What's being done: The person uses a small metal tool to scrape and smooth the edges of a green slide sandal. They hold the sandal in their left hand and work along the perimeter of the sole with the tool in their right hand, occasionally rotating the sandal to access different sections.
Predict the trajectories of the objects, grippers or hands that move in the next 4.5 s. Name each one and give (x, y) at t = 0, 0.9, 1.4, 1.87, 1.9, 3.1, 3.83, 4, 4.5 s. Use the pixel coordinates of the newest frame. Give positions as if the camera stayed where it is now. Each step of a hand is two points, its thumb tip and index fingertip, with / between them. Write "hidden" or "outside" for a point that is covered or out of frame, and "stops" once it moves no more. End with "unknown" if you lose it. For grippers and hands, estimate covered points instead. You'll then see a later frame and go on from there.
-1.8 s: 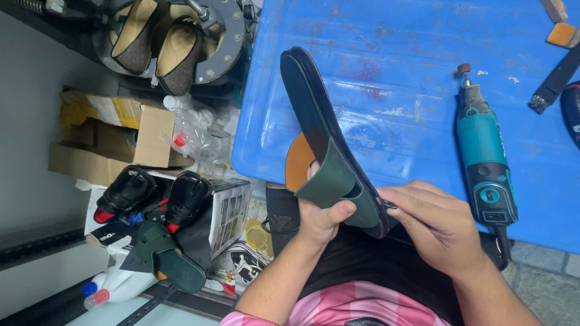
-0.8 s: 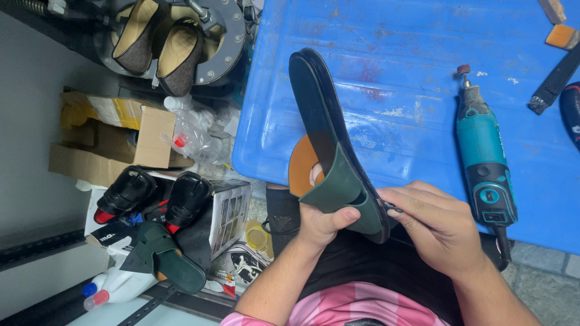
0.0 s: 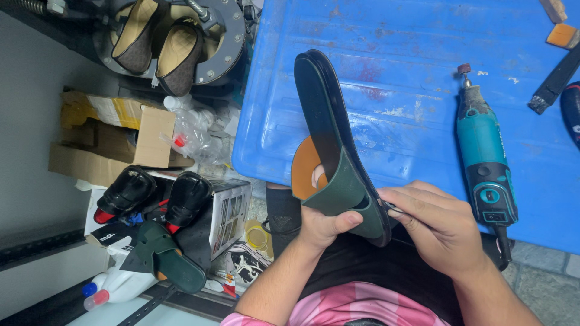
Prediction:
green slide sandal: (335, 159) (337, 161) (338, 162) (337, 162) (337, 162) (343, 164) (320, 148) (320, 150) (344, 166)
small metal scraping tool: (397, 209) (398, 210) (398, 210) (398, 210) (398, 210) (406, 191) (402, 208) (414, 208) (450, 192)
left hand: (361, 218)/(346, 182) (362, 221)/(348, 178) (363, 221)/(350, 179) (363, 223)/(349, 180) (363, 223)/(349, 180) (355, 214)/(352, 173) (306, 164)/(327, 147) (306, 164)/(326, 147) (373, 242)/(353, 189)
right hand: (391, 213)/(383, 189) (391, 213)/(383, 189) (390, 211)/(382, 189) (389, 212)/(382, 190) (389, 212)/(382, 189) (404, 194)/(393, 174) (399, 217)/(398, 195) (387, 214)/(395, 186) (408, 176)/(409, 170)

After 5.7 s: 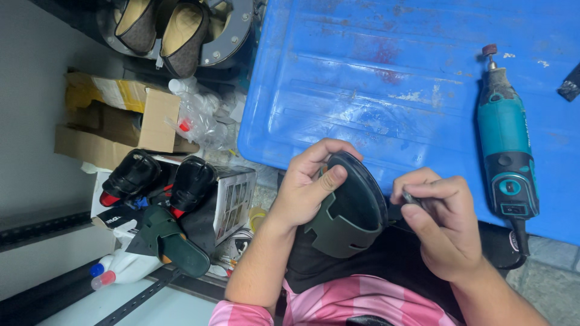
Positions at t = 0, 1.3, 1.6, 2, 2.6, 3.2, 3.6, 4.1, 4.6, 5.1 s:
green slide sandal: (350, 210) (352, 216) (352, 218) (354, 219) (355, 220) stops
small metal scraping tool: (413, 202) (399, 219) stops
left hand: (346, 171)/(355, 157) (335, 180)/(349, 168) (337, 186)/(348, 171) (340, 189)/(349, 172) (342, 191)/(351, 174) (344, 192)/(351, 174) (346, 193)/(353, 176) (347, 195)/(351, 178) (346, 197)/(351, 180) (351, 198)/(355, 182)
right hand: (409, 210)/(417, 190) (393, 221)/(387, 202) (392, 223)/(388, 203) unknown

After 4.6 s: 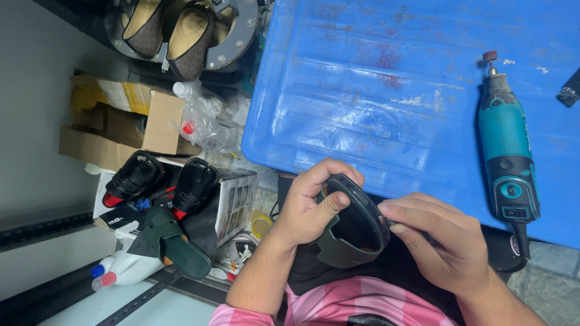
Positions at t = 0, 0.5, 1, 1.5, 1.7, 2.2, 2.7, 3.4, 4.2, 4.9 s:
green slide sandal: (354, 224) (356, 226) (355, 227) (356, 228) (356, 228) (357, 229) (354, 230) (354, 233) (360, 236) (366, 242)
small metal scraping tool: (401, 225) (403, 226) (402, 226) (402, 227) (402, 227) (403, 227) (402, 228) (404, 231) (409, 233) (415, 237)
left hand: (348, 199)/(353, 183) (352, 201)/(356, 185) (354, 202)/(356, 187) (356, 205)/(358, 189) (357, 206)/(358, 190) (360, 208)/(360, 193) (358, 211)/(357, 194) (359, 216)/(361, 198) (366, 221)/(367, 203) (374, 227)/(374, 207)
right hand: (392, 226)/(387, 207) (393, 227)/(387, 208) (393, 227)/(388, 208) (394, 226)/(388, 209) (394, 227)/(388, 209) (397, 228)/(390, 210) (395, 229)/(388, 211) (395, 230)/(388, 213) (399, 232)/(393, 215) (408, 238)/(400, 218)

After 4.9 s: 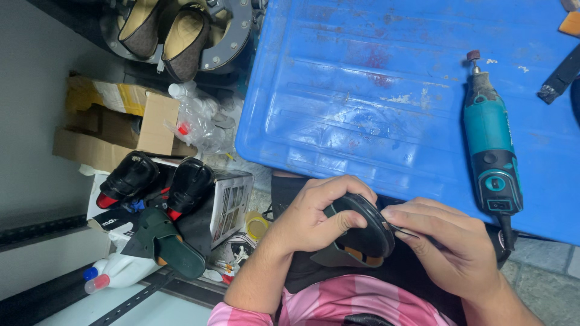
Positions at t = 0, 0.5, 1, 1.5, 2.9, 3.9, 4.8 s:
green slide sandal: (360, 236) (365, 241) (366, 244) (368, 246) (348, 228) (358, 233) (363, 234)
small metal scraping tool: (408, 232) (413, 236) (414, 238) (416, 239) (394, 232) (402, 237) (404, 236)
left hand: (367, 221)/(368, 202) (371, 226)/(373, 208) (372, 229)/(375, 211) (374, 232)/(377, 214) (352, 230)/(353, 208) (362, 240)/(364, 216) (368, 243)/(370, 219)
right hand: (401, 232)/(393, 213) (406, 235)/(397, 218) (406, 238)/(397, 219) (407, 239)/(398, 220) (382, 232)/(375, 215) (392, 238)/(384, 220) (401, 239)/(390, 221)

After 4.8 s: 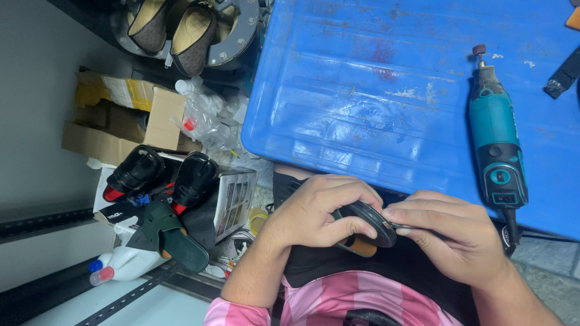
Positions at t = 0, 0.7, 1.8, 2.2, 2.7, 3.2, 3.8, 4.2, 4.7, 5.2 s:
green slide sandal: (366, 224) (365, 219) (364, 219) (343, 218) (343, 213) (345, 214) (347, 216) (348, 217) (343, 216) (330, 209)
small metal scraping tool: (407, 227) (409, 223) (408, 225) (383, 226) (386, 224) (387, 224) (395, 227) (395, 228) (415, 217) (413, 209)
left hand: (371, 233)/(373, 209) (373, 228)/(371, 205) (370, 232)/(366, 206) (353, 231)/(343, 207) (357, 229)/(347, 207) (359, 229)/(349, 207) (362, 232)/(352, 210) (365, 234)/(355, 211) (370, 242)/(355, 212) (357, 232)/(338, 201)
right hand: (404, 230)/(393, 212) (408, 227)/(396, 208) (405, 229)/(393, 211) (384, 231)/(373, 214) (387, 228)/(375, 210) (387, 228)/(377, 210) (391, 229)/(378, 211) (392, 229)/(378, 212) (406, 219)/(392, 203) (420, 206)/(396, 193)

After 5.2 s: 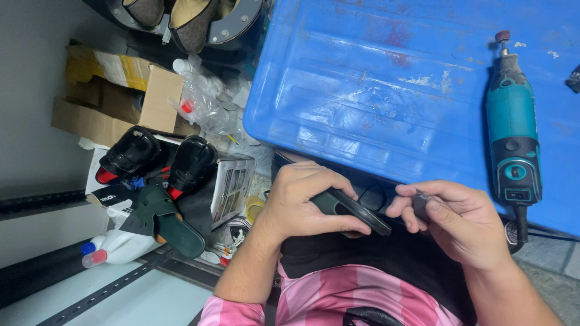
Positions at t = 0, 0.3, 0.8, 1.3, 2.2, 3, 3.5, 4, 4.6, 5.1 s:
green slide sandal: (337, 204) (335, 203) (338, 193) (353, 158) (330, 145) (342, 141) stops
small metal scraping tool: (421, 206) (431, 207) (425, 222) (458, 207) (437, 209) (429, 202) (430, 202) (427, 203) stops
left hand: (364, 228)/(346, 195) (359, 228)/(344, 195) (335, 206)/(300, 160) (320, 216)/(262, 173) (349, 175)/(347, 148) (368, 170)/(349, 141) (370, 171)/(352, 142) (371, 174)/(352, 145) (368, 173)/(349, 144) (366, 173)/(348, 141)
right hand: (429, 203)/(405, 188) (426, 210)/(408, 194) (381, 220)/(382, 196) (427, 206)/(439, 191) (437, 222)/(446, 188) (420, 204)/(426, 185) (418, 202)/(422, 183) (416, 202)/(420, 184) stops

